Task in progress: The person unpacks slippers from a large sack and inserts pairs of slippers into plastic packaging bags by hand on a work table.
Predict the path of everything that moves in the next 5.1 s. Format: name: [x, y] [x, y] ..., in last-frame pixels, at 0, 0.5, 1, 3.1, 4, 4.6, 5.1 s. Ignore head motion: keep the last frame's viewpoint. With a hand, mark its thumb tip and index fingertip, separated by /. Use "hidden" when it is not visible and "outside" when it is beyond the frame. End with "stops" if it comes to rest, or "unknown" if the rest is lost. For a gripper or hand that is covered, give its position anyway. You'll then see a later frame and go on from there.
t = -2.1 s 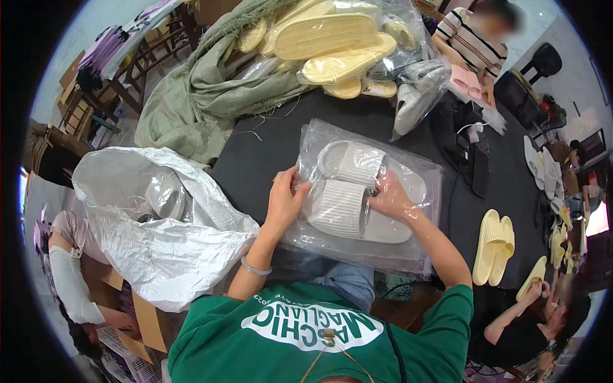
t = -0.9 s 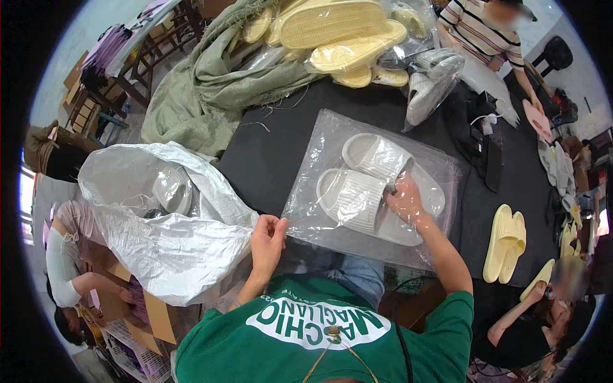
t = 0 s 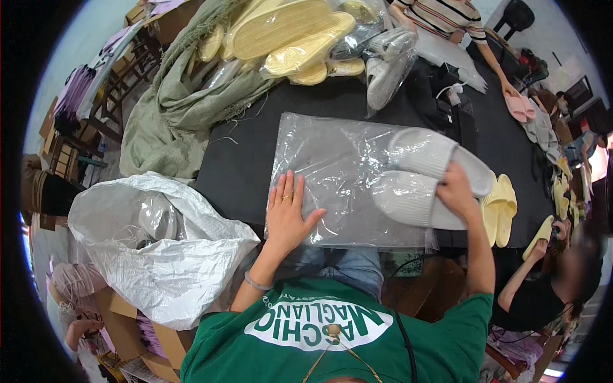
pair of light gray slippers: [429, 179] [398, 162] [383, 186] [378, 177] [468, 170] [498, 203] [498, 203]
left hand: [321, 211]/[301, 177] [324, 211]/[311, 181] [330, 208]/[314, 178] [287, 121]/[285, 117] [335, 152]/[327, 129] stops
right hand: [437, 184]/[432, 172] [431, 175]/[431, 164] [384, 182]/[393, 178] [380, 170]/[390, 168] [477, 177]/[483, 169] [451, 150]/[454, 137] [355, 142]/[352, 136]

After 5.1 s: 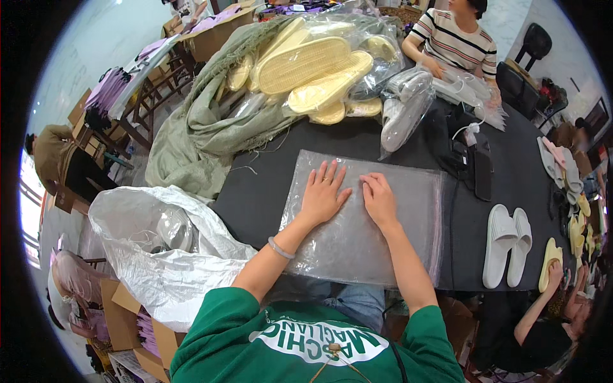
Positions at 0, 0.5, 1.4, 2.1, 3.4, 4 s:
pair of yellow slippers: [316, 75] [316, 75] [316, 75] [314, 71] [332, 178] [354, 212]
clear plastic bag: [324, 69] [324, 69] [324, 69] [322, 66] [341, 178] [366, 220]

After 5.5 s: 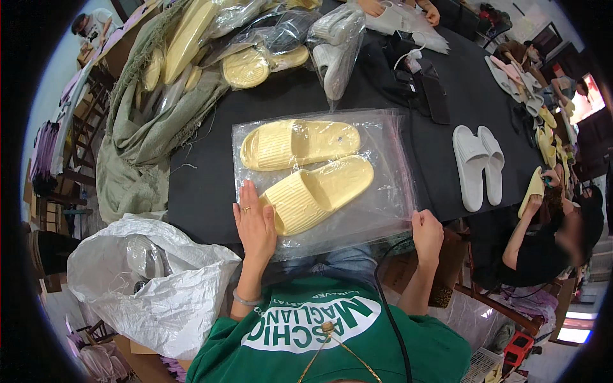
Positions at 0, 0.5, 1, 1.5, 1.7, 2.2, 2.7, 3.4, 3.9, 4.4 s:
pair of yellow slippers: [306, 172] [306, 172] [331, 166] [467, 144] [418, 150] [323, 182] [364, 168] [415, 170] [486, 172] [480, 173]
left hand: [268, 205]/[250, 184] [271, 204]/[254, 182] [279, 204]/[254, 183] [290, 210]/[262, 189] [287, 215]/[263, 195] [277, 205]/[265, 184] [280, 154]/[266, 131] unknown
right hand: [418, 212]/[421, 217] [350, 173]/[338, 151] [337, 166]/[329, 158] [470, 138]/[469, 123] [426, 148]/[426, 136] [326, 178]/[329, 173] [362, 156]/[372, 154] [426, 169]/[425, 152] [480, 160]/[483, 159] [396, 125]/[394, 109]

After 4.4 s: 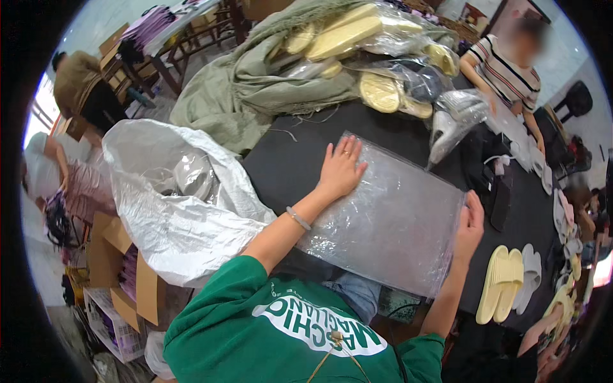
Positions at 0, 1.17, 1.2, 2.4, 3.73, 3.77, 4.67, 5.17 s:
pair of light gray slippers: [456, 121] [453, 120] [453, 118] [408, 193] [393, 207] [393, 207] [417, 222] [397, 213]
clear plastic bag: [456, 124] [449, 121] [449, 120] [404, 191] [389, 211] [389, 211] [398, 215] [387, 213]
left hand: [363, 164]/[357, 142] [435, 130]/[423, 112] [431, 125]/[420, 108] [340, 153]/[334, 156] [317, 208]/[314, 189] [318, 208]/[315, 189] [319, 220]/[320, 193] [352, 219]/[354, 190]
right hand: [466, 209]/[472, 195] [433, 188]/[431, 183] [432, 186]/[430, 181] [467, 185]/[448, 169] [446, 232]/[432, 224] [439, 231]/[430, 219] [417, 229]/[420, 221] [402, 220]/[401, 207]

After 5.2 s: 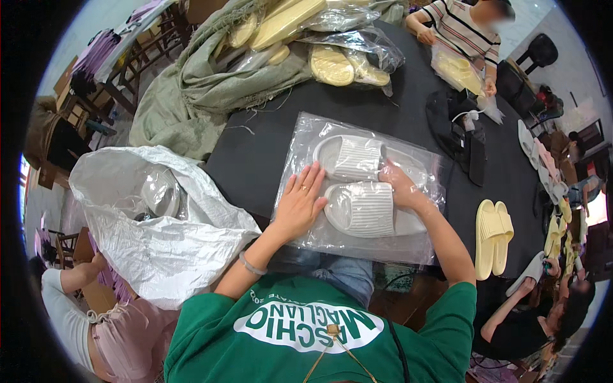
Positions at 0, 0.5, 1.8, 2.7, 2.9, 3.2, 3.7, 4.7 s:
pair of light gray slippers: [372, 186] [483, 204] [394, 196] [451, 250] [464, 253] [493, 235] stops
left hand: [327, 201]/[322, 171] [332, 212]/[323, 174] [334, 172]/[333, 148] [332, 147]/[329, 126] [330, 146]/[327, 126] [334, 147]/[330, 126] [338, 150]/[333, 128] [334, 126]/[325, 109]
right hand: [378, 191]/[374, 179] [477, 204]/[480, 192] [399, 193]/[406, 178] [462, 250]/[468, 238] [474, 252]/[478, 244] [498, 230]/[501, 228] [501, 238]/[508, 225] [370, 150]/[366, 147]

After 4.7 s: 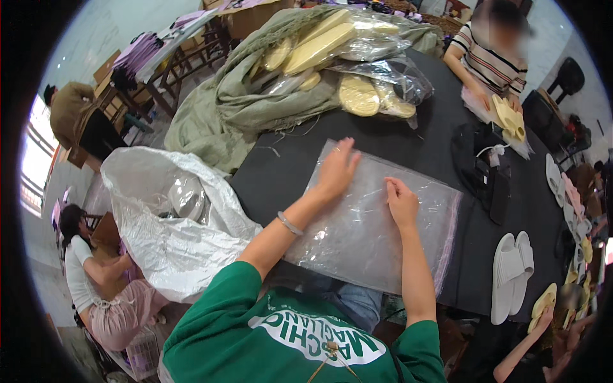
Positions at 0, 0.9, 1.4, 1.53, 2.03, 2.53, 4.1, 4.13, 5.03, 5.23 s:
pair of yellow slippers: [319, 43] [341, 34] outside [362, 39] [370, 216] [363, 226] [363, 226] [363, 226] [399, 235] [413, 274]
clear plastic bag: [342, 41] [359, 39] [354, 4] [378, 46] [402, 218] [392, 224] [384, 224] [384, 224] [386, 236] [372, 264]
left hand: [357, 155]/[351, 138] [300, 55]/[290, 46] outside outside [353, 147]/[351, 150] [314, 219]/[312, 203] [295, 255]/[293, 270] [295, 255]/[293, 269] [261, 257]/[260, 266] [277, 240]/[294, 200]
right hand: [391, 183]/[388, 179] [384, 185]/[380, 181] [390, 178]/[389, 175] [425, 166]/[412, 161] [444, 266]/[431, 248] [465, 287]/[482, 274] [468, 240]/[460, 232] [459, 240]/[451, 230] [405, 241]/[397, 219] [420, 288]/[416, 268]

